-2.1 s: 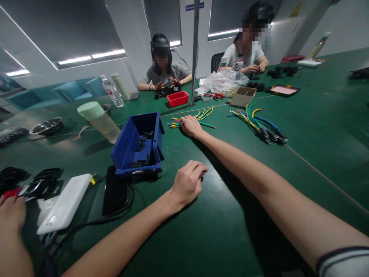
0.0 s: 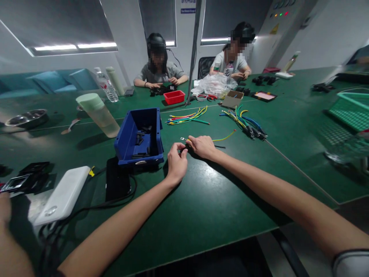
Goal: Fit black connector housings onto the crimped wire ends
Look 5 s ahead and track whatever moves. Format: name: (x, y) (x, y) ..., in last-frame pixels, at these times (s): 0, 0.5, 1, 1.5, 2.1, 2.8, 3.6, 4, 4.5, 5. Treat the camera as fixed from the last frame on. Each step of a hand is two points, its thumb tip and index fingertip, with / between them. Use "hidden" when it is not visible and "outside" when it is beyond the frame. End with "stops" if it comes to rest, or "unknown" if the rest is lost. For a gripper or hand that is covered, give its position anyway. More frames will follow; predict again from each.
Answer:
yellow-green crimped wire: (212, 141) (232, 153) (230, 148) (230, 148) (231, 147) (233, 146) (232, 147) (230, 148) stops
black connector housing sleeve: (180, 152) (186, 150) (189, 150) (190, 150) (190, 150) (194, 153) (198, 156) stops
left hand: (185, 150)/(185, 148) (189, 151)/(188, 148) (192, 152)/(193, 148) (193, 152)/(194, 148) (193, 152)/(194, 149) (198, 155)/(197, 152) (202, 158)/(204, 155) stops
right hand: (187, 142)/(191, 143) (200, 156)/(201, 157) (204, 156)/(205, 158) (205, 157)/(205, 159) (206, 156)/(206, 158) (208, 155)/(210, 158) (206, 159)/(208, 160) stops

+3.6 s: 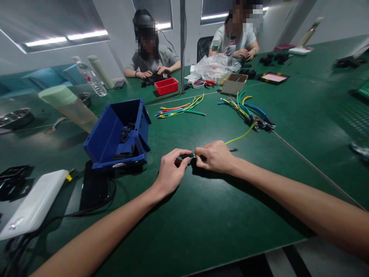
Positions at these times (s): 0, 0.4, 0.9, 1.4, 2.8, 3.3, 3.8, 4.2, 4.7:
yellow-green crimped wire: (228, 142) (225, 144) (226, 144) (225, 145) (232, 149) (231, 148) (230, 150) (229, 147) (228, 147)
black connector housing sleeve: (185, 156) (185, 157) (185, 156) (185, 157) (188, 155) (189, 155) (190, 154) (191, 155) (192, 159)
left hand: (189, 158)/(192, 154) (189, 159)/(193, 155) (189, 158)/(193, 153) (189, 158)/(193, 153) (186, 157)/(192, 152) (187, 157)/(192, 151) (186, 156)/(192, 151) (189, 158)/(194, 153) (191, 162)/(199, 158)

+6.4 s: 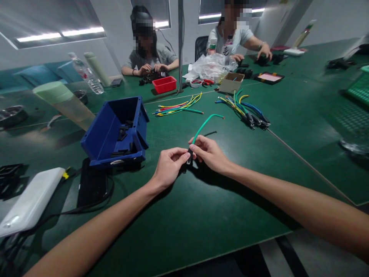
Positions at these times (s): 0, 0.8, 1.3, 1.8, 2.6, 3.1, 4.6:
yellow-green crimped wire: (203, 125) (208, 129) (206, 125) (204, 129) (198, 122) stops
left hand: (193, 155)/(193, 155) (187, 154)/(187, 157) (187, 155)/(185, 159) (187, 153)/(186, 155) (188, 155)/(184, 162) (190, 154)/(189, 156) (191, 157)/(190, 158)
right hand: (189, 146)/(189, 146) (187, 155)/(189, 149) (186, 154)/(187, 150) (188, 153)/(187, 147) (186, 157)/(182, 148) (189, 150)/(184, 145) (190, 150)/(188, 145)

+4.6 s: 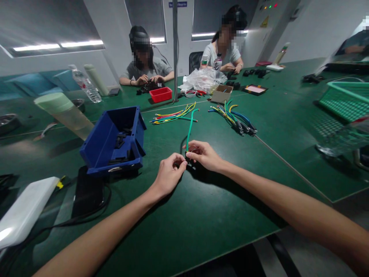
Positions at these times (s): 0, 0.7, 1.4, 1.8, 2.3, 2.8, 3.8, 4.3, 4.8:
yellow-green crimped wire: (190, 129) (202, 128) (242, 116) (243, 116) hidden hidden hidden hidden hidden
black connector housing sleeve: (187, 158) (200, 149) (244, 131) hidden hidden hidden hidden hidden hidden
left hand: (187, 162)/(186, 164) (187, 168)/(188, 168) (186, 172)/(188, 174) (185, 170)/(186, 171) (189, 173)/(189, 175) (191, 174)/(190, 175) unknown
right hand: (186, 155)/(183, 151) (199, 146)/(195, 140) (245, 132)/(243, 129) (252, 125)/(248, 124) (244, 124)/(243, 120) (201, 137)/(204, 139) (200, 139)/(201, 143) stops

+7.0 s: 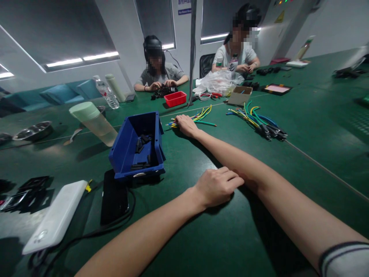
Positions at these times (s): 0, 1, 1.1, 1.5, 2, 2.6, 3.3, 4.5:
blue crimped wire: hidden hidden hidden (233, 133) (246, 144) (253, 147) (251, 153) (250, 153)
black connector housing sleeve: hidden hidden hidden hidden (194, 155) (199, 153) (200, 153) (204, 156)
left hand: (232, 183)/(240, 184) (226, 182)/(234, 180) (225, 182)/(234, 179) (211, 162)/(214, 159) (200, 155)/(199, 151) (203, 154)/(201, 151) (204, 154)/(202, 152) (209, 158)/(207, 156)
right hand: (179, 124)/(176, 123) (184, 126)/(185, 128) (187, 128)/(189, 130) (203, 147)/(203, 146) (213, 154)/(212, 152) (221, 151)/(218, 152) (219, 156)/(218, 157) (219, 158)/(216, 159)

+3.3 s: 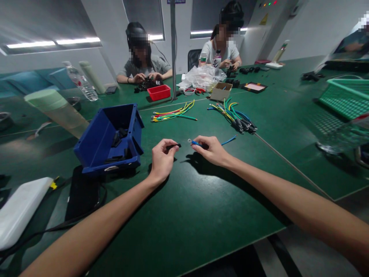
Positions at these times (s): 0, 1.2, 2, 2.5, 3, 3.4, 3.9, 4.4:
black connector housing sleeve: (175, 145) (179, 148) (180, 150) (181, 153) (183, 149) (184, 151) (188, 152) (189, 155)
left hand: (178, 146)/(177, 144) (183, 150)/(182, 148) (185, 152)/(184, 150) (187, 156)/(186, 154) (185, 153)/(184, 148) (187, 154)/(184, 149) (191, 157)/(187, 151) (195, 160)/(191, 155)
right hand: (193, 147)/(192, 149) (193, 150)/(192, 151) (193, 153)/(190, 153) (193, 156)/(189, 155) (192, 154)/(190, 155) (191, 155)/(194, 158) (198, 150)/(197, 156) (193, 151)/(198, 159)

